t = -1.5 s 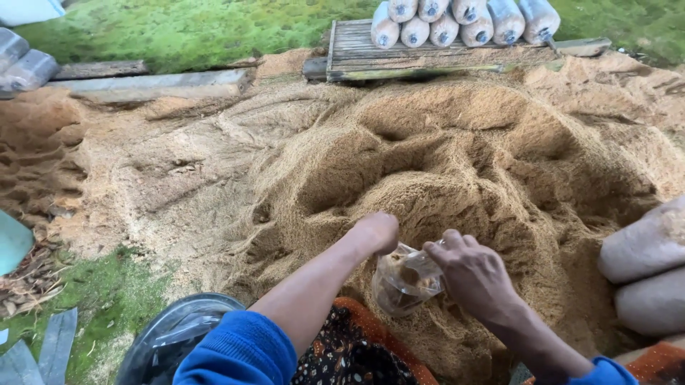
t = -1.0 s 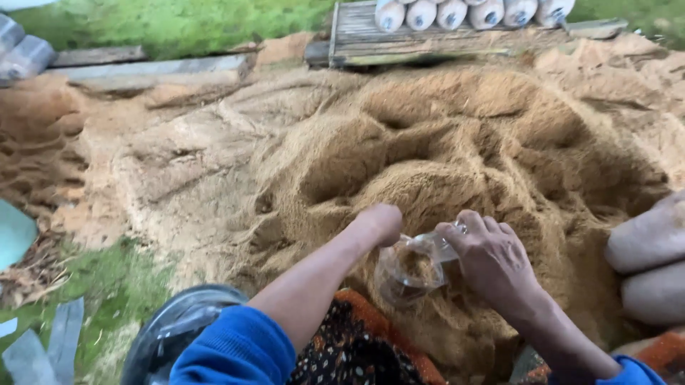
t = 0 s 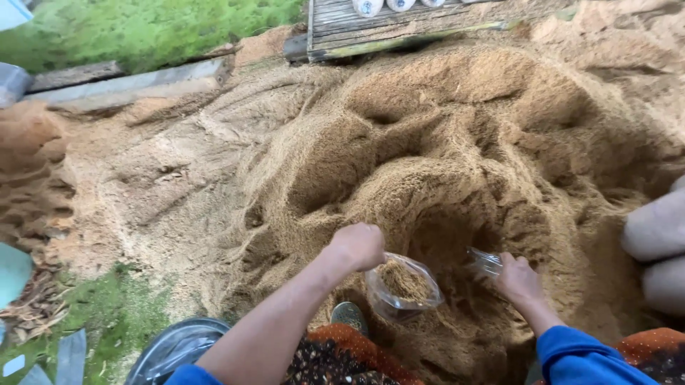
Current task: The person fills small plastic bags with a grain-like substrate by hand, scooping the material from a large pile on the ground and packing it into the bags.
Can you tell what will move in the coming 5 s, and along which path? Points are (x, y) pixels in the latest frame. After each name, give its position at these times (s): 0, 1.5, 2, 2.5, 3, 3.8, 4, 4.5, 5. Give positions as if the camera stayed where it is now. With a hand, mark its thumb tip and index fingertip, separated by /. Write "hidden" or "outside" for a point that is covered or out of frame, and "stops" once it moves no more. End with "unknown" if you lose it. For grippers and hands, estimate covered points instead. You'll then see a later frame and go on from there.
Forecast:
clear plastic bag of substrate: (401, 289) (403, 293) (402, 295) (402, 294) (408, 299) (418, 299) (410, 299) (418, 300) (399, 299)
clear plastic scoop: (485, 262) (444, 244) (463, 248) (429, 267) (423, 265) (416, 255) (406, 257) (407, 265) (424, 274)
left hand: (383, 262)/(373, 260) (380, 279)/(371, 283) (383, 260)/(374, 269) (386, 252)/(384, 257) (387, 271)/(389, 263) (387, 313)/(379, 318) (389, 325)/(376, 327) (413, 324)/(389, 332) (373, 265)/(372, 261)
right hand: (492, 277)/(500, 262) (456, 270)/(460, 251) (497, 276)/(479, 254) (463, 267)/(444, 253) (441, 275)/(433, 250) (442, 241)/(431, 237) (433, 244)/(420, 237) (437, 248)/(419, 238) (453, 256)/(438, 256)

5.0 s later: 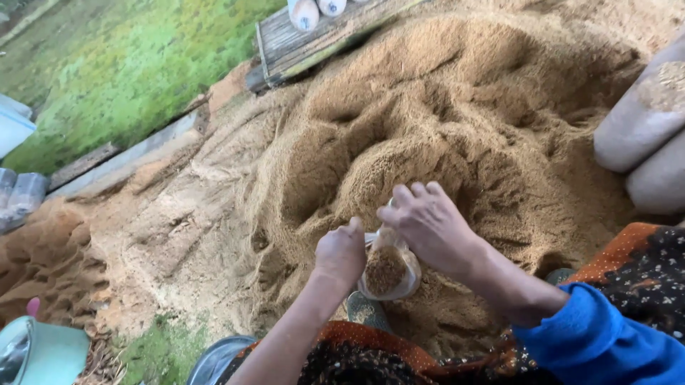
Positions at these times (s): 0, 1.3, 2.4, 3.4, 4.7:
clear plastic scoop: (390, 242) (482, 223) (442, 249) (438, 211) (398, 237)
left hand: (356, 249)/(354, 245) (349, 249)/(347, 255) (353, 259)/(348, 267) (356, 253)/(356, 257) (367, 233)/(359, 242)
right hand: (409, 219)/(398, 222) (495, 231)/(502, 221) (444, 261)/(444, 246) (457, 233)/(451, 206) (432, 232)/(394, 218)

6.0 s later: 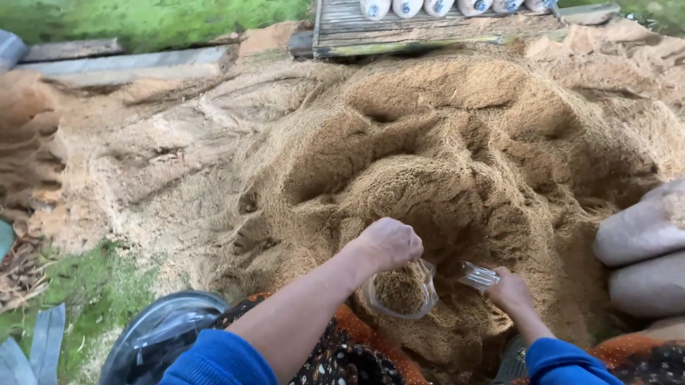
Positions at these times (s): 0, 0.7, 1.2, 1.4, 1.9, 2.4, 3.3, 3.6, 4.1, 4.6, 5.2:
clear plastic bag of substrate: (400, 288) (400, 285) (399, 282) (396, 278) (398, 279) (397, 284) (400, 286) (404, 286) (405, 285) (394, 285) (381, 287)
clear plastic scoop: (477, 277) (435, 261) (466, 226) (479, 225) (446, 248) (433, 269) (418, 280) (416, 266) (443, 254) (473, 280) (432, 277)
left hand: (410, 254)/(406, 259) (384, 271)/(372, 259) (374, 247)/(369, 254) (378, 244)/(371, 252) (384, 238)/(375, 242) (375, 247)/(369, 253) (366, 249)/(364, 256) (369, 252)/(367, 258) (370, 251)/(367, 259) (361, 252)/(355, 261) (345, 259)/(342, 266)
right hand: (479, 299)/(489, 279) (430, 274)/(441, 256) (478, 251)/(484, 222) (497, 249)/(492, 215) (480, 258)/(457, 239) (466, 277)/(441, 253) (444, 290)/(416, 261) (443, 284)/(414, 252) (471, 257)/(448, 239) (486, 298)/(485, 273) (427, 292)/(437, 271)

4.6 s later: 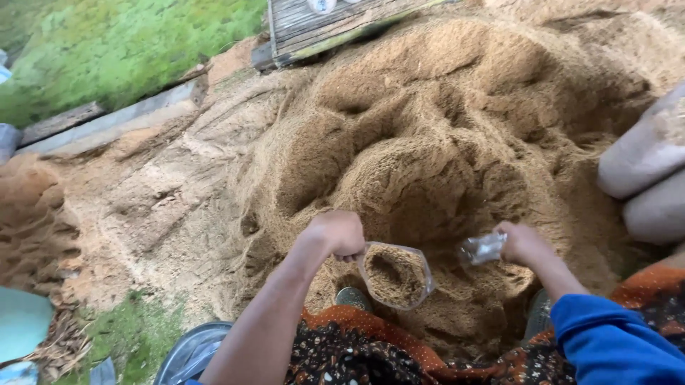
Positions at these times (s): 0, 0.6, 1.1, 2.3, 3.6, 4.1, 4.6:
clear plastic bag of substrate: (395, 276) (382, 282) (394, 273) (383, 273) (376, 276) (385, 273) (395, 274)
clear plastic scoop: (483, 248) (442, 256) (443, 223) (461, 227) (475, 250) stops
left hand: (355, 252)/(352, 262) (341, 262)/(340, 270) (352, 249)/(351, 256) (351, 242)/(350, 251) (353, 237)/(353, 248) (350, 249)/(350, 257) (358, 257)/(354, 275)
right hand: (500, 263)/(494, 238) (442, 270)/(448, 247) (454, 244)/(459, 214) (456, 223)/(453, 199) (392, 284)/(398, 299) (418, 256)/(431, 260) (422, 257)/(427, 260)

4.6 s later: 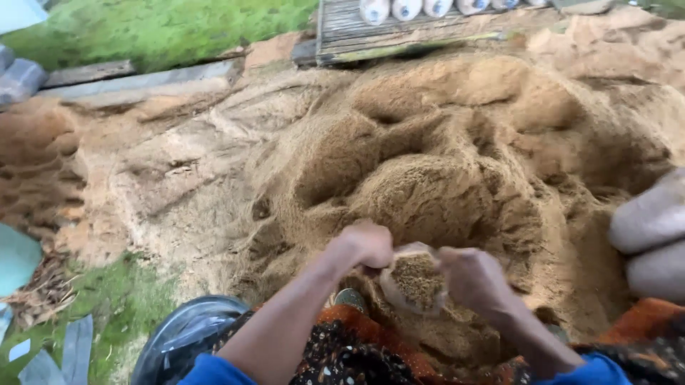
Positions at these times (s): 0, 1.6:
clear plastic bag of substrate: (413, 280) (465, 230)
left hand: (379, 257)/(372, 274) (449, 183)/(427, 202)
right hand: (444, 269)/(447, 273) (511, 226)/(514, 238)

